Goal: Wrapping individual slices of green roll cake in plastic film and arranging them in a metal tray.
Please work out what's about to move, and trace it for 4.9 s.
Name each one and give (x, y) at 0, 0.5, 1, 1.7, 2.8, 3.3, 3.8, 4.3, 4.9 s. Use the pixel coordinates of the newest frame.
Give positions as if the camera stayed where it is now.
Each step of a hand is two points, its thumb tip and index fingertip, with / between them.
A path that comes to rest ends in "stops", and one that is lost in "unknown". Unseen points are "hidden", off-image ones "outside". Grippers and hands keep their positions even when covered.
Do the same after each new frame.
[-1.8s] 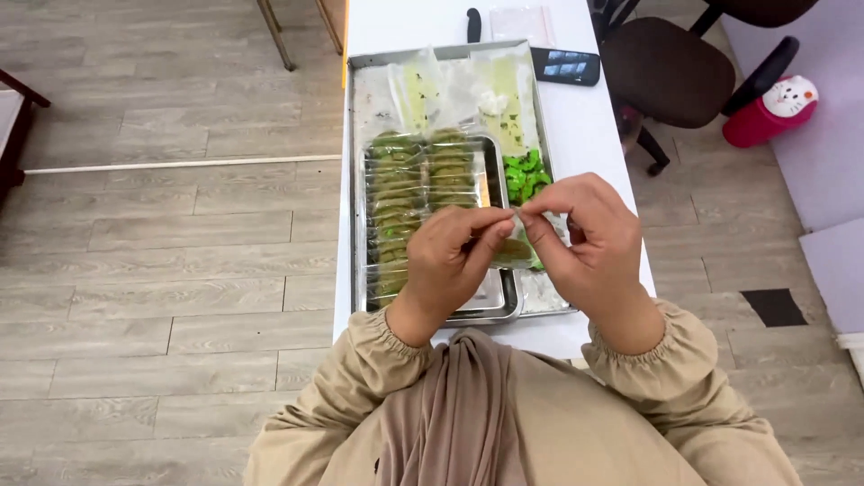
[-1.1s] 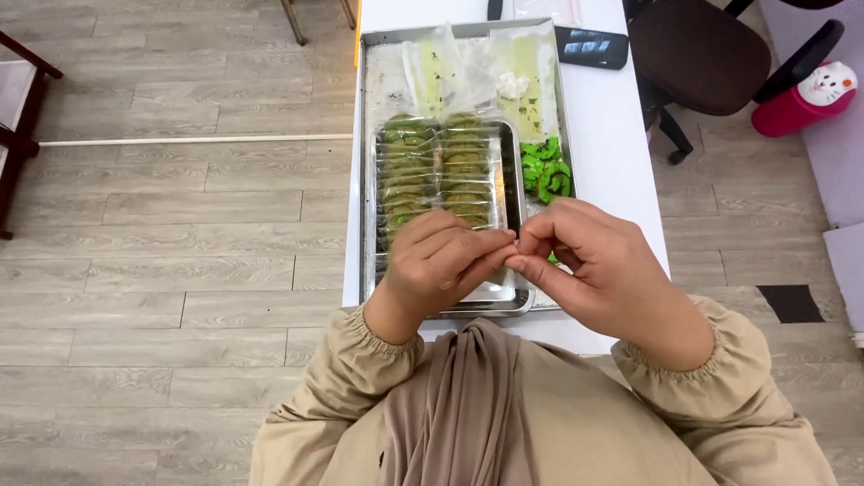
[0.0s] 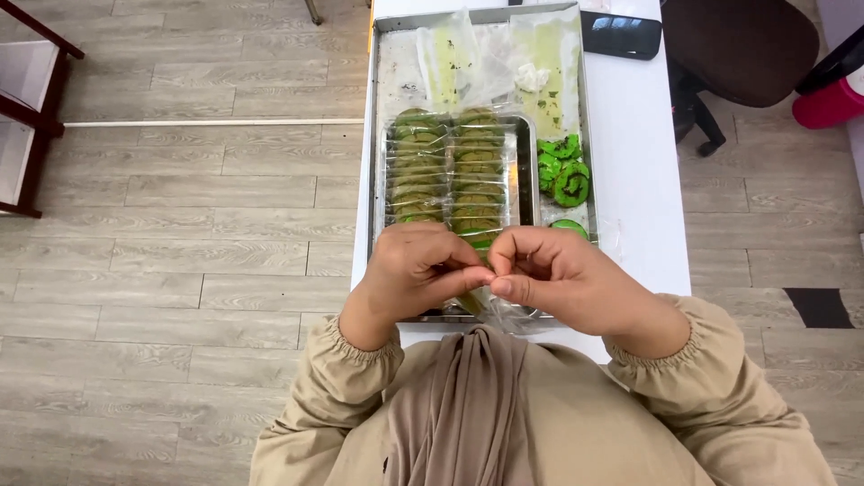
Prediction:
green roll cake slice in clear wrapper: (471, 301) (458, 290) (499, 351) (539, 366) (548, 338) (538, 317) (521, 308) (521, 292) (495, 272)
left hand: (494, 268)/(477, 268) (462, 258)/(457, 260) (438, 300)/(450, 286) (489, 354)/(493, 335) (506, 335)/(499, 319) (500, 318)/(491, 304) (483, 306)/(484, 298) (494, 277)/(485, 275) (456, 258)/(456, 247)
right hand: (489, 286)/(498, 290) (576, 187)/(572, 192) (559, 280)/(531, 265) (573, 273)/(556, 267) (603, 252)/(584, 248) (587, 262)/(576, 235) (566, 249)/(554, 241) (553, 260)/(546, 256) (561, 230)/(557, 215)

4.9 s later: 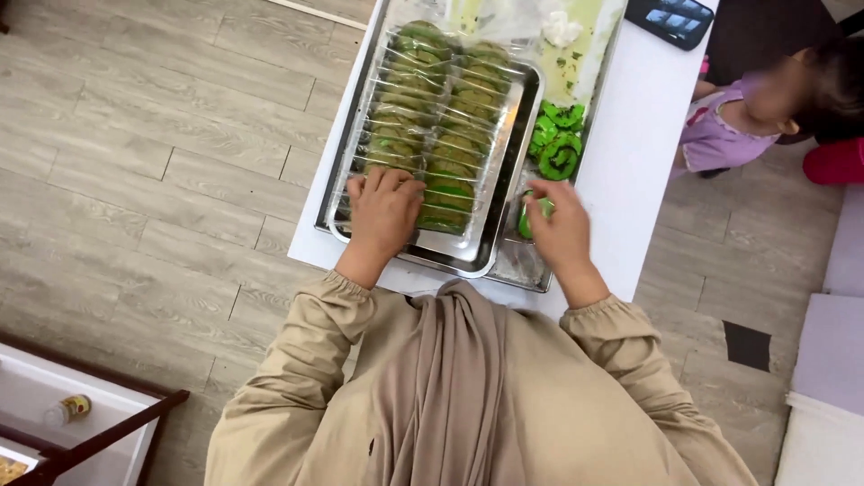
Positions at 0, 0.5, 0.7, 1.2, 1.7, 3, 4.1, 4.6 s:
green roll cake slice in clear wrapper: (533, 219) (533, 210) (513, 209) (510, 230) (496, 235) hidden (487, 253) (485, 241)
left hand: (418, 199)/(420, 189) (530, 267)/(531, 201) (525, 239)/(525, 185) (511, 228)/(510, 186) (473, 197)/(481, 190) (469, 246)/(483, 224) (489, 243)/(503, 223) (488, 232)/(501, 209)
right hand: (528, 201)/(529, 185) (534, 207)/(535, 212) (535, 196)/(532, 200) (522, 232)/(522, 213) (520, 237)/(522, 216) (496, 214)/(499, 206) (512, 200)/(501, 210) (502, 206)/(501, 201)

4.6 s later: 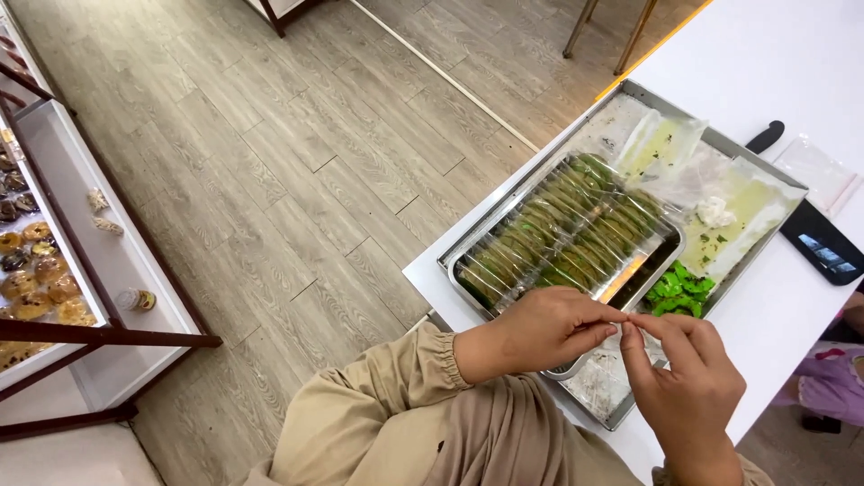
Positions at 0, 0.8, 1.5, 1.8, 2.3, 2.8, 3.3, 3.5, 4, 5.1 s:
green roll cake slice in clear wrapper: (592, 344) (606, 320) (598, 336) (601, 330) (594, 336) (588, 342) (613, 324) (627, 322) (634, 356) (530, 330)
left hand: (612, 333)/(631, 321) (613, 321)/(631, 303) (613, 325)/(632, 312) (602, 319)/(613, 309) (635, 304)/(641, 305) (609, 292)/(617, 286) (602, 288)/(614, 286) (602, 304)/(610, 296) (610, 319)/(591, 290) (525, 306)/(527, 298)
right hand: (631, 320)/(633, 314) (634, 321)/(638, 314) (646, 314)/(642, 317) (731, 331)/(729, 330) (638, 336)/(604, 304) (686, 365)/(577, 326) (690, 333)/(686, 331) (711, 337)/(711, 337) (726, 361)/(714, 367) (568, 343)/(564, 343)

